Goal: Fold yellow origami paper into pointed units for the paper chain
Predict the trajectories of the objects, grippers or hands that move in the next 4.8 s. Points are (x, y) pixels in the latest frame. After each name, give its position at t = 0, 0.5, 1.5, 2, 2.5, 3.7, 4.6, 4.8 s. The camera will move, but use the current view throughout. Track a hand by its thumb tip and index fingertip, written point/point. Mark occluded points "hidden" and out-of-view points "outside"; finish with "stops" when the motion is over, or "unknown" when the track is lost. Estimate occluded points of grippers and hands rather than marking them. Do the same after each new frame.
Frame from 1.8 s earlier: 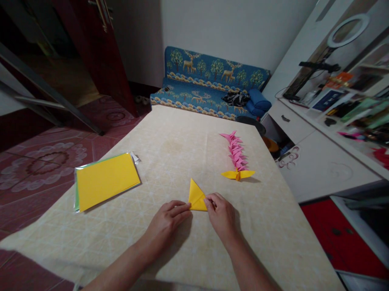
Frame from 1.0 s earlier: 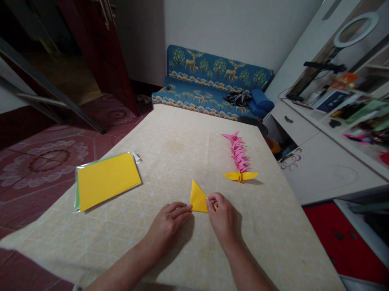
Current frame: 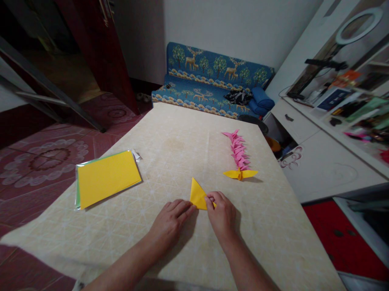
folded yellow origami paper: (198, 196) (198, 197) (200, 196) (202, 197) (200, 196) (208, 173) (206, 180) (210, 186)
left hand: (187, 220)/(198, 208) (192, 218)/(196, 213) (196, 217)/(204, 210) (199, 220)/(205, 210) (196, 222)/(203, 207) (199, 176)/(198, 171) (208, 183)/(207, 187) (210, 189)/(207, 196)
right hand: (209, 198)/(208, 198) (210, 199)/(208, 198) (214, 205)/(214, 200) (214, 210)/(213, 201) (195, 242)/(211, 205) (223, 195)/(223, 185) (214, 184)/(213, 183) (212, 191)/(209, 187)

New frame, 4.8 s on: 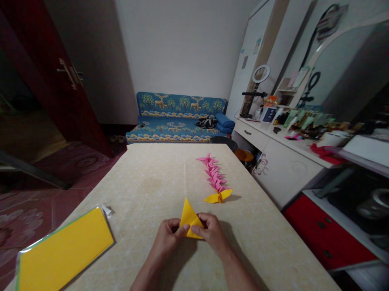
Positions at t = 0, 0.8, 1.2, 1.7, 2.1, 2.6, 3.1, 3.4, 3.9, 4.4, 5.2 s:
folded yellow origami paper: (190, 221) (197, 228) (192, 228) (192, 227) (182, 221) (190, 227) (191, 229) (191, 226) (194, 226) (196, 219) (188, 227)
left hand: (190, 225)/(190, 233) (190, 222)/(181, 238) (181, 216)/(173, 233) (186, 215)/(183, 229) (176, 209)/(181, 222) (185, 211)/(187, 225) (186, 212)/(190, 225) (184, 211)/(187, 223) (187, 215)/(184, 216) (196, 224)/(198, 219) (180, 226)/(184, 209)
right hand: (192, 227)/(189, 223) (193, 223)/(191, 225) (191, 224)/(190, 228) (189, 222)/(190, 224) (197, 214)/(195, 225) (198, 215)/(195, 225) (199, 214)/(198, 222) (194, 220)/(192, 218) (190, 224)/(190, 223) (199, 223)/(195, 222) (197, 224)/(192, 220)

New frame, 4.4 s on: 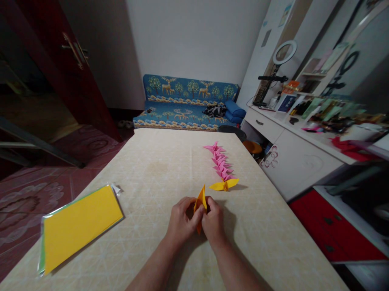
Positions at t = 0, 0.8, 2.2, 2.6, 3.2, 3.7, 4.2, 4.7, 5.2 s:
folded yellow origami paper: (201, 204) (193, 210) (198, 201) (196, 194) (196, 195) (195, 199) (193, 209) (190, 212) (196, 202)
left hand: (201, 208)/(203, 204) (185, 208)/(189, 193) (196, 207)/(195, 194) (193, 200)/(192, 202) (196, 202)/(195, 203) (192, 198)/(194, 204) (190, 199)/(191, 200) (186, 196)/(186, 197) (184, 195)/(184, 192)
right hand: (203, 208)/(200, 206) (201, 208)/(197, 204) (205, 201)/(201, 196) (209, 198)/(204, 206) (195, 204)/(195, 204) (201, 202)/(200, 204) (196, 208)/(199, 213) (195, 209)/(197, 217) (202, 203)/(204, 212)

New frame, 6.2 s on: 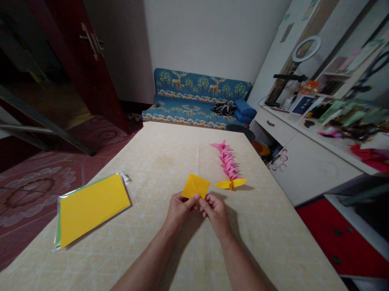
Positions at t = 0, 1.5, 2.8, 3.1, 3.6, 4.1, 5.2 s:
folded yellow origami paper: (196, 188) (200, 200) (196, 216) (208, 200) (197, 195) (196, 197) (204, 194)
left hand: (200, 196)/(198, 200) (202, 197)/(199, 200) (200, 199)/(198, 206) (180, 184)/(180, 194) (194, 190)/(192, 189) (189, 189)/(187, 188) (201, 198)/(200, 201)
right hand: (200, 198)/(203, 206) (205, 198)/(207, 204) (203, 203)/(207, 211) (217, 195)/(219, 203) (207, 197)/(207, 204) (209, 197)/(209, 209) (201, 198)/(203, 195)

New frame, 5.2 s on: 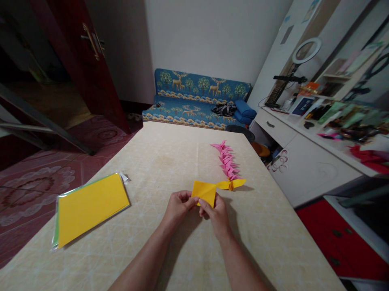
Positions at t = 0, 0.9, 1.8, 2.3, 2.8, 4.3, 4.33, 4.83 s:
folded yellow origami paper: (204, 194) (204, 198) (196, 192) (197, 196) (194, 206) (191, 207) (191, 207) (192, 220)
left hand: (200, 198)/(200, 201) (194, 194)/(190, 207) (186, 188)/(182, 202) (190, 190)/(183, 205) (189, 198)/(181, 214) (175, 212)/(184, 210) (174, 212)/(184, 210) (177, 234)/(188, 228)
right hand: (200, 199)/(202, 195) (213, 195)/(215, 206) (205, 202)/(206, 191) (205, 202)/(200, 201) (201, 207)/(197, 210) (197, 215)/(197, 217) (197, 215)/(197, 217) (202, 229)/(199, 231)

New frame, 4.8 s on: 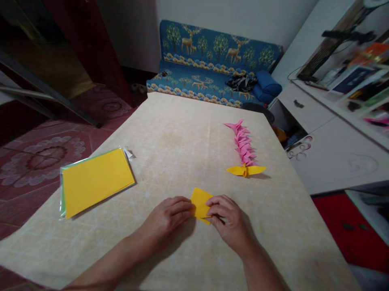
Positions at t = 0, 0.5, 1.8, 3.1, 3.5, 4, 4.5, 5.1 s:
folded yellow origami paper: (202, 205) (203, 198) (206, 189) stops
right hand: (212, 215)/(208, 217) (213, 202)/(208, 203) (216, 192)/(217, 196) (215, 190)/(216, 193) (215, 190)/(216, 193) (215, 190)/(216, 194) (216, 190)/(216, 194) (218, 188)/(218, 191)

